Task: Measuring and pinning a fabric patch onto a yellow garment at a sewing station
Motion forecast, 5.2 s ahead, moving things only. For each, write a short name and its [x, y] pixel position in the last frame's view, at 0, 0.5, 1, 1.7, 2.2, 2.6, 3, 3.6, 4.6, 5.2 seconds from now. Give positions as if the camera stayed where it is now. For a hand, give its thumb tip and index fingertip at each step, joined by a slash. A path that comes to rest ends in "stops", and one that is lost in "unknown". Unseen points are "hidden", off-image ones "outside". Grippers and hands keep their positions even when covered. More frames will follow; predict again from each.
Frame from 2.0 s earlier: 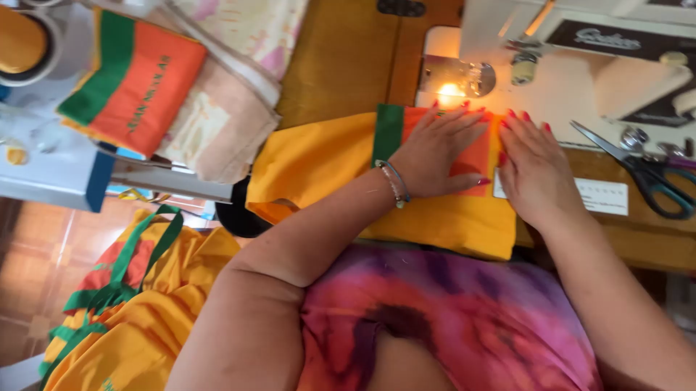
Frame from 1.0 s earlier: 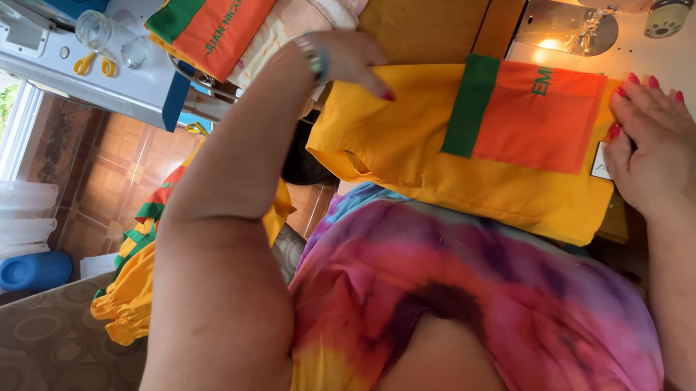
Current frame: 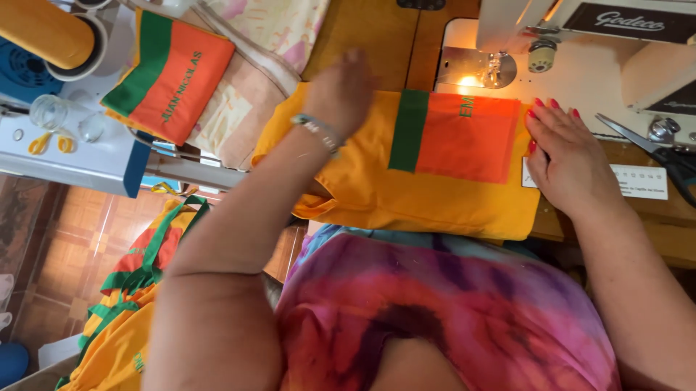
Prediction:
orange and green fabric patch: [455, 137] [458, 137] [458, 138] [458, 137] [452, 136] [456, 137] [455, 137] [452, 145] [446, 151] [443, 138]
left hand: [375, 79]/[360, 70] [419, 91]/[404, 90] [401, 92]/[411, 96] [396, 94]/[414, 91] [392, 92]/[408, 93] [488, 114]/[491, 84] [486, 134]/[502, 95] [513, 98]/[499, 103] [473, 139]/[482, 109] [402, 120]/[390, 99]
right hand: [539, 146]/[528, 118] [540, 146]/[530, 120] [540, 147]/[531, 120] [541, 147]/[532, 119] [541, 148]/[532, 119] [543, 148]/[532, 120] [542, 143]/[543, 110] [537, 112]/[546, 108] [512, 114]/[516, 111] [513, 108]/[516, 109]

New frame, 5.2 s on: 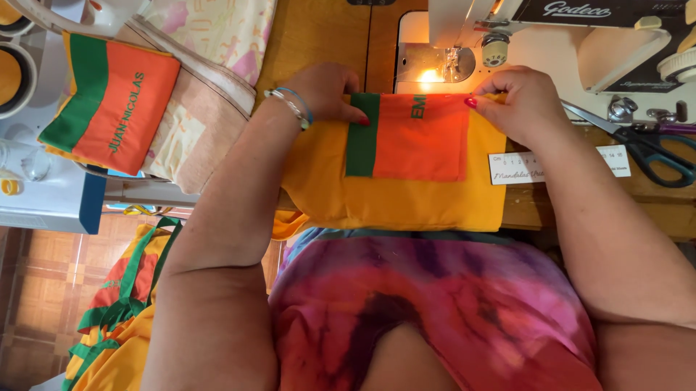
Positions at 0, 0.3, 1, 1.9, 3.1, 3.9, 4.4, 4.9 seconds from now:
yellow garment: [359, 179] [346, 162] stops
white ruler: [559, 165] [559, 165] [551, 175] [530, 166] [532, 167] [531, 169] [532, 169] [541, 169]
left hand: [364, 122]/[350, 101] [457, 134]/[469, 97] [471, 160]/[464, 106] [458, 169]/[462, 113] [458, 172]/[462, 114] stops
right hand: [474, 99]/[478, 100] [479, 99]/[480, 98] [536, 194]/[535, 167] [509, 183]/[502, 167] [512, 187]/[521, 157] stops

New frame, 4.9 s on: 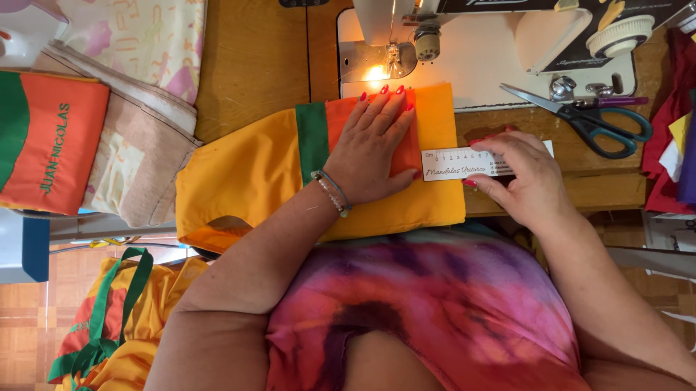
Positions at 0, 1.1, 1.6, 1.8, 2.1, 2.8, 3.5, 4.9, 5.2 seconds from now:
white ruler: [487, 161] [488, 159] [488, 160] [488, 160] [487, 159] [487, 158] [487, 158] [471, 97] [471, 98]
left hand: [414, 173]/[412, 112] [403, 174]/[408, 171] [406, 167]/[408, 167] [409, 169]/[411, 166] [403, 160]/[409, 158] [408, 148]/[414, 103] [412, 168]/[415, 104] [427, 172]/[414, 100] [427, 172]/[414, 100]
right hand: [470, 180]/[477, 145] [468, 178]/[473, 145] [467, 178]/[473, 147] [467, 179]/[473, 147] [467, 178]/[472, 147] [466, 178]/[472, 146] [468, 176]/[472, 146] [463, 111]/[448, 92] [460, 112]/[446, 100]

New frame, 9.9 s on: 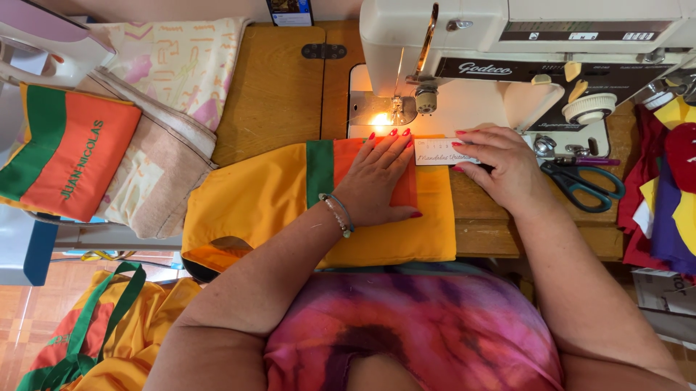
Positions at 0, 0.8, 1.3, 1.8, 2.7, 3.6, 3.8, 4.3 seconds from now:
left hand: [416, 216]/[413, 146] [416, 215]/[413, 146] [417, 216]/[412, 147] [416, 218]/[409, 138] [412, 220]/[410, 147] [405, 208]/[401, 210] [405, 207]/[402, 212] [406, 210]/[410, 206]
right hand: [455, 163]/[453, 146] [454, 163]/[453, 146] [454, 164]/[454, 145] [435, 161]/[426, 146] [421, 155]/[423, 153] [429, 155]/[412, 147] stops

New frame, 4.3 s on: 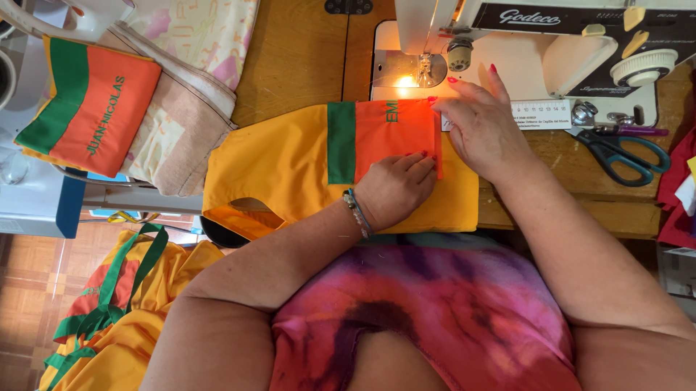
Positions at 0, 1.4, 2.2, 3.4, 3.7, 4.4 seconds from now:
white ruler: [518, 115] [505, 117] [501, 168] stops
left hand: [429, 177]/[433, 173] [439, 165]/[436, 113] [437, 181]/[439, 117] stops
right hand: [458, 119]/[439, 110] [488, 121]/[470, 98] [502, 185]/[484, 172] [506, 179]/[485, 174] [505, 180]/[485, 176] [505, 185]/[490, 166]

